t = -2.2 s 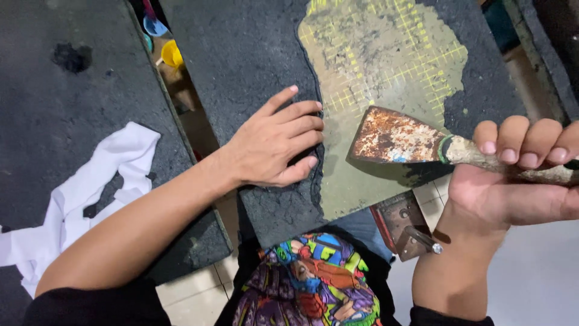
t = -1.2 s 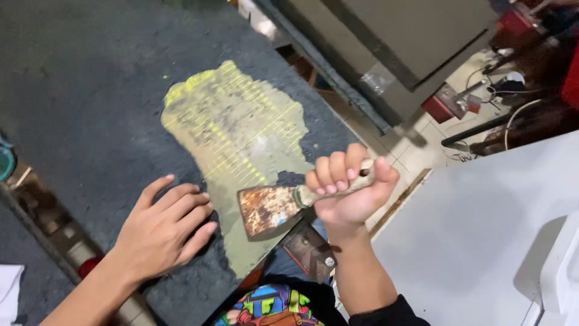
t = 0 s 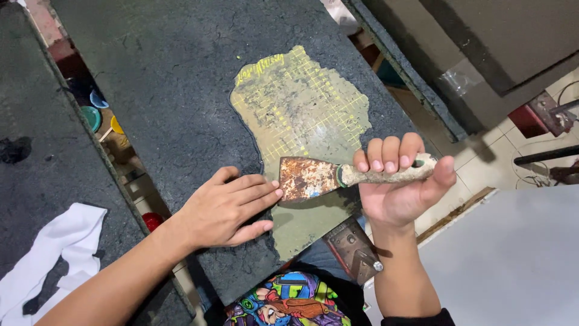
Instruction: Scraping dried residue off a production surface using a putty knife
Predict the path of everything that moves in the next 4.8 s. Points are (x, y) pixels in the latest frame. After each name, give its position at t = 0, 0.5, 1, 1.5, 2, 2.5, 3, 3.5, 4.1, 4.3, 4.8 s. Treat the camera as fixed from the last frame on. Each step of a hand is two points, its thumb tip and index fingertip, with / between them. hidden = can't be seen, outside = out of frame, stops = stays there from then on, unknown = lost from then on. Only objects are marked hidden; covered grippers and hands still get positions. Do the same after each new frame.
rusty putty knife: (344, 176) (347, 177) (360, 187) (351, 189) (356, 182) (341, 188) (337, 186) (355, 180) (361, 181) (365, 178) (379, 166)
left hand: (274, 224)/(281, 194) (274, 215)/(261, 207) (261, 194)/(263, 171) (268, 200)/(265, 158) (265, 200)/(267, 166) (270, 246)/(273, 219) (276, 241)/(258, 227) (274, 253)/(286, 213) (276, 235)/(259, 225) (277, 233)/(259, 225) (269, 225)/(286, 187)
right hand: (449, 156)/(408, 169) (435, 173)/(416, 179) (455, 179)/(430, 187) (439, 171)/(416, 183) (460, 183)/(426, 180) (419, 160)/(403, 171) (430, 165)/(401, 150) (433, 154)/(413, 156) (433, 151)/(418, 151) (445, 166)/(427, 144) (430, 144)/(430, 147)

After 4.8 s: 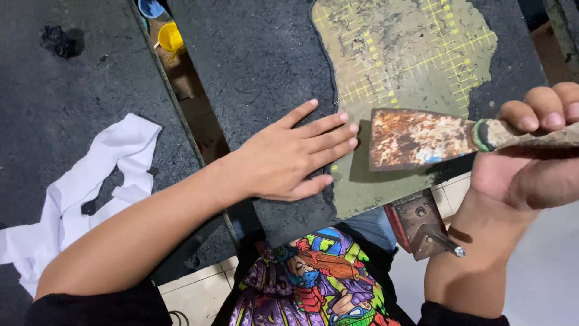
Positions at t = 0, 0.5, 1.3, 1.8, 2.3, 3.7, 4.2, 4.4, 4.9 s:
rusty putty knife: (482, 136) (465, 138) (466, 143) (456, 143) (462, 140) (464, 128) (454, 132) (454, 133) (449, 123)
left hand: (332, 179)/(359, 140) (331, 172)/(327, 151) (326, 144)/(341, 112) (319, 132)/(326, 118) (328, 160)/(348, 111) (323, 166)/(336, 137) (325, 153)/(310, 143) (320, 156)/(307, 143) (331, 172)/(325, 149)
right hand: outside outside/(575, 110) outside/(573, 119) outside/(564, 116) (559, 129)/(549, 132) (555, 101)/(552, 108) (558, 99)/(551, 93) (555, 98)/(549, 96) (540, 83)/(532, 93)

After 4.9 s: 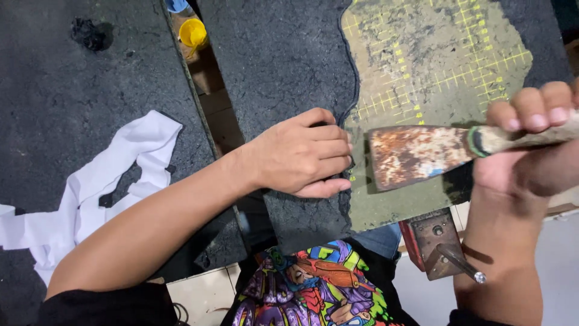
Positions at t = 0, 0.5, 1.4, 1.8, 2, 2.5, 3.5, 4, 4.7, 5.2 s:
rusty putty knife: (476, 141) (453, 144) (441, 140) (435, 144) (452, 148) (442, 152) (491, 135) (468, 148) (478, 141) (479, 137)
left hand: (351, 185)/(344, 160) (335, 144)/(319, 145) (329, 143)/(311, 149) (326, 141)/(310, 147) (326, 142)/(310, 147) (332, 140)/(315, 143) (332, 177)/(353, 155) (336, 184)/(330, 165) (334, 187)/(332, 171) (338, 197)/(351, 154)
right hand: outside/(570, 117) (575, 111)/(558, 114) (560, 93)/(539, 101) (549, 111)/(532, 113) (564, 115)/(549, 123) (570, 145)/(540, 134) (517, 140)/(546, 144) (559, 117)/(553, 136) (565, 116)/(561, 134) (562, 114)/(564, 126)

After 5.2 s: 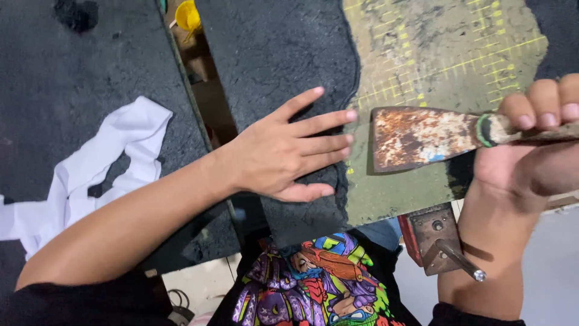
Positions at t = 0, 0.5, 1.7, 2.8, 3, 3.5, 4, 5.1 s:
rusty putty knife: (486, 129) (489, 127) (475, 132) (485, 128) (532, 66) (478, 7) (463, 13) (462, 23)
left hand: (336, 191)/(351, 146) (328, 181)/(343, 152) (349, 116)/(370, 72) (351, 104)/(361, 79) (352, 98)/(357, 80) (351, 96)/(344, 84) (343, 79)/(350, 69) (348, 93)/(341, 89)
right hand: (578, 105)/(578, 118) (576, 112)/(578, 120) outside outside outside outside outside outside

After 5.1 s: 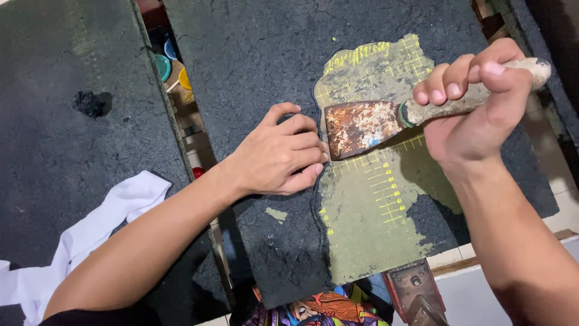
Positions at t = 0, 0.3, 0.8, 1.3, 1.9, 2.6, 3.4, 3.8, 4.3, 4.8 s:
rusty putty knife: (406, 114) (401, 117) (401, 118) (431, 105) (407, 112) (424, 105) (399, 122) (396, 124) (392, 120) (428, 116)
left hand: (322, 165)/(317, 159) (325, 162)/(313, 158) (323, 161)/(317, 158) (327, 181)/(326, 167) (328, 171)/(309, 166) (326, 162)/(326, 152) (322, 151)/(312, 147) (320, 149)/(311, 148) (318, 149)/(306, 152) (316, 156)/(329, 129)
right hand: (484, 69)/(476, 84) (473, 76)/(472, 88) (507, 56)/(469, 85) outside/(509, 64) (537, 42)/(475, 70) (546, 45)/(501, 76) (487, 68)/(460, 94) (471, 77)/(458, 100) (488, 66)/(454, 95) (552, 48)/(502, 82)

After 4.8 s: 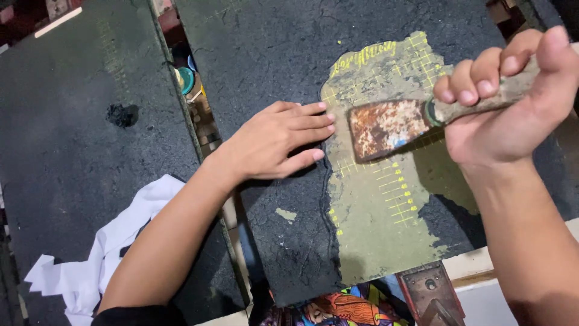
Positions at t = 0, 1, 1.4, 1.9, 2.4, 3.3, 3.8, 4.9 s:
rusty putty knife: (432, 112) (422, 95) (420, 92) (420, 96) (418, 96) (421, 93) (421, 94) (395, 103)
left hand: (322, 155)/(336, 129) (315, 133)/(314, 128) (320, 135)/(331, 101) (315, 122)/(322, 112) (307, 118)/(316, 115) (321, 129)/(314, 128) (315, 124)/(310, 125) (315, 125)/(307, 126)
right hand: (558, 36)/(509, 74) (529, 20)/(490, 54) (531, 21)/(491, 52) (536, 21)/(489, 55) (533, 24)/(486, 56) (545, 19)/(485, 51) (543, 22)/(486, 52) (485, 25)/(450, 55)

